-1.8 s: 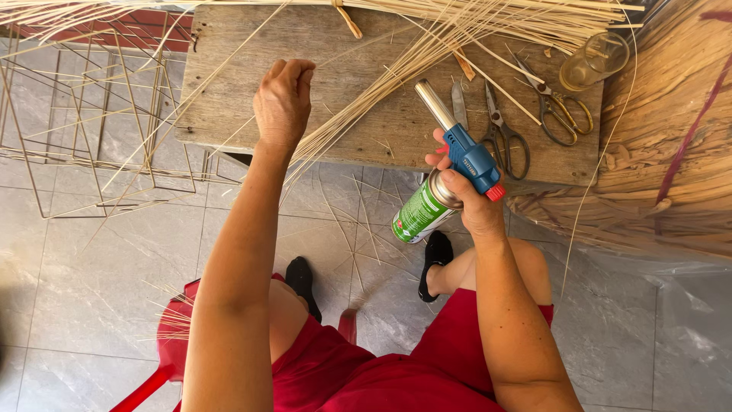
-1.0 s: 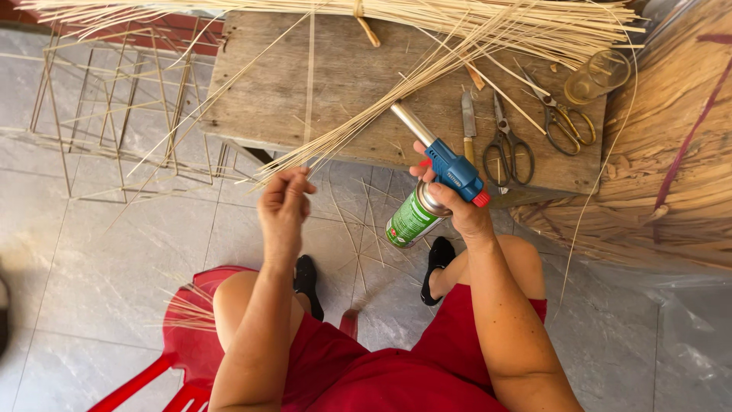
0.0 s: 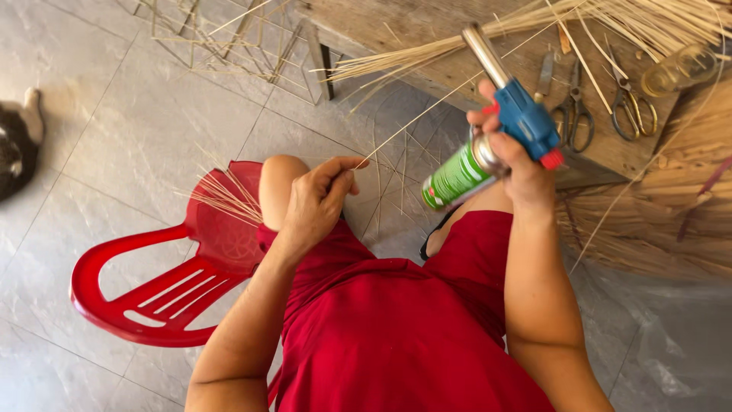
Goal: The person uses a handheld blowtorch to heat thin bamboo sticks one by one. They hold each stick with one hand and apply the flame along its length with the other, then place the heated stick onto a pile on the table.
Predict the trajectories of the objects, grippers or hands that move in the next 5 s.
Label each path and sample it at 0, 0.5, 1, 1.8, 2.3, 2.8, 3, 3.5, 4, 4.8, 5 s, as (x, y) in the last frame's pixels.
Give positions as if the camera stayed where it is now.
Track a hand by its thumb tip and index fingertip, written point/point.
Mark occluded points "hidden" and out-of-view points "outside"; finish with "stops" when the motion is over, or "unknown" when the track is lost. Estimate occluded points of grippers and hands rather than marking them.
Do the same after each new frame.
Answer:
blue blowtorch with green gas canister: (492, 151) (458, 228) (473, 219) (467, 182) (483, 164) (455, 235) (466, 221) (490, 195) (444, 174) (444, 203) (474, 218)
thin bamboo stick: (455, 90) (455, 84) (464, 80) (522, 116) (452, 136) (468, 105) (460, 107) (445, 119) (409, 165) (456, 106) (445, 95)
left hand: (348, 175)/(361, 164) (365, 164)/(368, 161) (366, 164)/(369, 162) (405, 176)/(411, 169) (367, 179)/(368, 178) (361, 160)/(362, 168) (357, 162)/(358, 170) (331, 179)/(336, 184) (317, 219)/(316, 220) (364, 176)/(373, 166) (352, 174)/(360, 165)
right hand: (497, 139)/(493, 124) (451, 230)/(449, 217) (473, 219)/(469, 208) (473, 174)/(465, 157) (489, 153)/(482, 138) (452, 238)/(446, 221) (466, 221)/(458, 206) (499, 187)/(489, 175) (442, 167)/(435, 152) (439, 199)/(436, 180) (467, 214)/(464, 197)

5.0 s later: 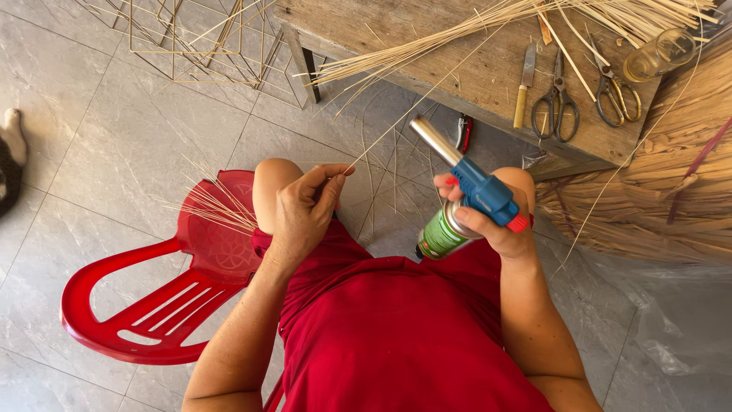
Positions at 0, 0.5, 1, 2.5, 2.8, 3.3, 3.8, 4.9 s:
blue blowtorch with green gas canister: (465, 214) (474, 208) (472, 212) (461, 233) (477, 211) (473, 213) (474, 179) (463, 233)
thin bamboo stick: (429, 93) (434, 96) (432, 102) (428, 94) (429, 96) (433, 99) (433, 146) (433, 94)
left hand: (341, 177)/(349, 168) (337, 183)/(344, 175) (331, 188)/(340, 181) (349, 176)/(352, 169) (348, 178)/(353, 171) (343, 186)/(347, 180) (336, 214)/(339, 210) (343, 181)/(349, 176)
right hand: (459, 210)/(454, 193) (475, 204)/(470, 189) (476, 209)/(468, 194) (461, 237)/(454, 218) (478, 209)/(473, 191) (472, 213)/(467, 198) (476, 172)/(468, 154) (456, 233)/(452, 218)

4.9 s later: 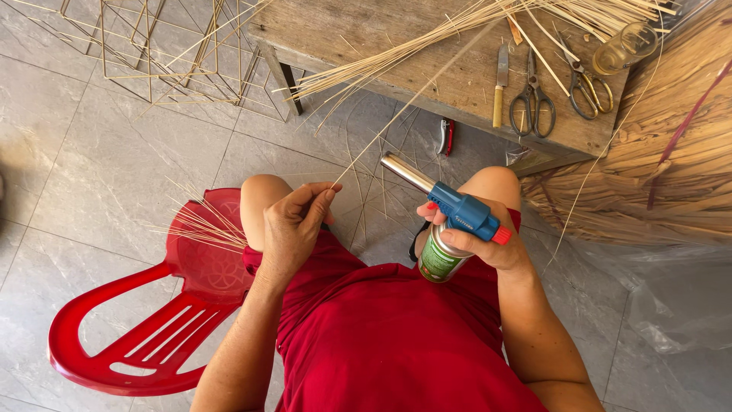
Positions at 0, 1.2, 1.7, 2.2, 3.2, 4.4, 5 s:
blue blowtorch with green gas canister: (453, 235) (513, 170) (501, 184) (489, 197) (470, 128) (464, 134) (468, 135)
thin bamboo stick: (412, 101) (411, 121) (411, 126) (419, 121) outside (251, 15) (251, 15)
left hand: (330, 193)/(336, 186) (323, 206)/(329, 199) (324, 206)/(330, 199) (327, 206)/(332, 199) (273, 18)/(271, 17) (381, 74)/(378, 68) (379, 51)/(376, 52)
right hand: (446, 236)/(441, 220) (520, 156)/(515, 146) (503, 173)/(500, 162) (489, 190)/(484, 178) (471, 121)/(465, 115) (460, 126)/(458, 119) (462, 127)/(460, 122)

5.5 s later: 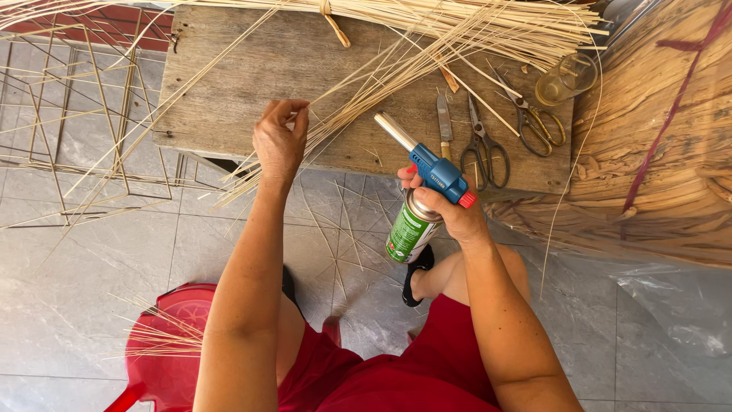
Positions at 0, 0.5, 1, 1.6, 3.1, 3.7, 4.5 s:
blue blowtorch with green gas canister: (426, 199) (424, 196) (422, 197) (425, 196) (436, 192) (451, 184) (487, 173)
thin bamboo stick: (357, 73) (328, 50) (333, 60) (279, 50) (384, 99) (385, 100) (392, 118)
left hand: (302, 109)/(305, 108) (280, 95)/(278, 93) (292, 105)/(293, 104) (267, 94)/(267, 85) (315, 145)/(316, 145) (307, 151)/(308, 150) (303, 167)/(302, 160)
right hand: (418, 193)/(416, 182) (417, 190)/(415, 179) (415, 190)/(412, 180) (419, 190)/(416, 178) (434, 185)/(430, 174) (450, 172)/(449, 163) (491, 156)/(488, 145)

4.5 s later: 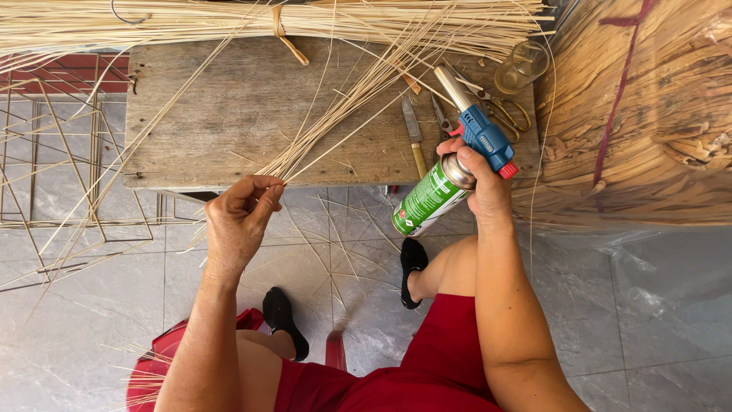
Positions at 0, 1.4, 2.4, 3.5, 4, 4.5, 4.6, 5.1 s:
blue blowtorch with green gas canister: (461, 167) (431, 192) (445, 177) (422, 170) (387, 214) (390, 210) (393, 204) (390, 195)
thin bamboo stick: (360, 127) (346, 128) (346, 123) (350, 157) (338, 120) (338, 119) (339, 118) (335, 95)
left hand: (279, 188)/(278, 182) (282, 178)/(283, 175) (279, 179)/(278, 176) (293, 194)/(294, 192) (287, 171)/(286, 174) (288, 171)/(288, 174) (288, 170)/(288, 173) (291, 151)/(290, 151)
right hand: (462, 151)/(457, 140) (427, 185)/(421, 174) (445, 164)/(440, 158) (421, 157)/(415, 149) (381, 211)/(376, 203) (383, 208)/(379, 196) (391, 199)/(385, 188) (387, 187)/(382, 179)

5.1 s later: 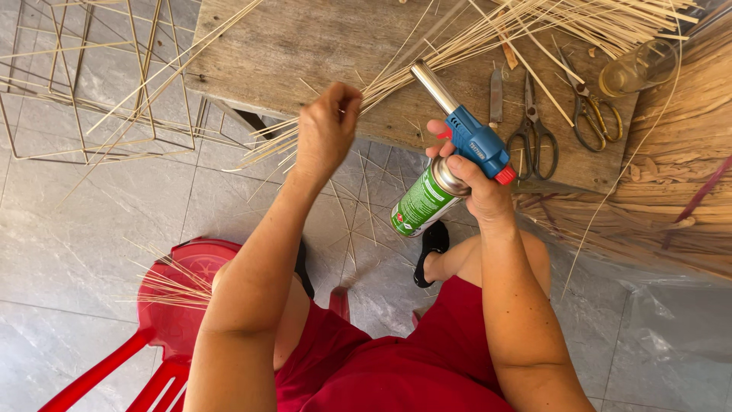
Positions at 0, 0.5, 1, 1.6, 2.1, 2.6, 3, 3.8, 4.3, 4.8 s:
blue blowtorch with green gas canister: (453, 171) (459, 166) (437, 160) (428, 155) (427, 152) (430, 156) (427, 155) (433, 161) (428, 163) (431, 174)
left hand: (358, 95)/(356, 95) (450, 227)/(435, 116) (445, 203)/(409, 108) (454, 190)/(410, 103) (449, 183)/(406, 104) (451, 186)/(415, 107) (445, 185)/(413, 106) (453, 189)/(430, 126) (448, 191)/(425, 109) (445, 207)/(413, 99)
right hand: (453, 161)/(448, 151) (463, 154)/(461, 133) (462, 170)/(489, 152) (453, 160)/(474, 155) (474, 157)/(456, 175) (456, 165)/(454, 183) (446, 169)/(455, 184) (469, 165)/(458, 183) (434, 218)/(455, 130) (404, 206)/(429, 132)

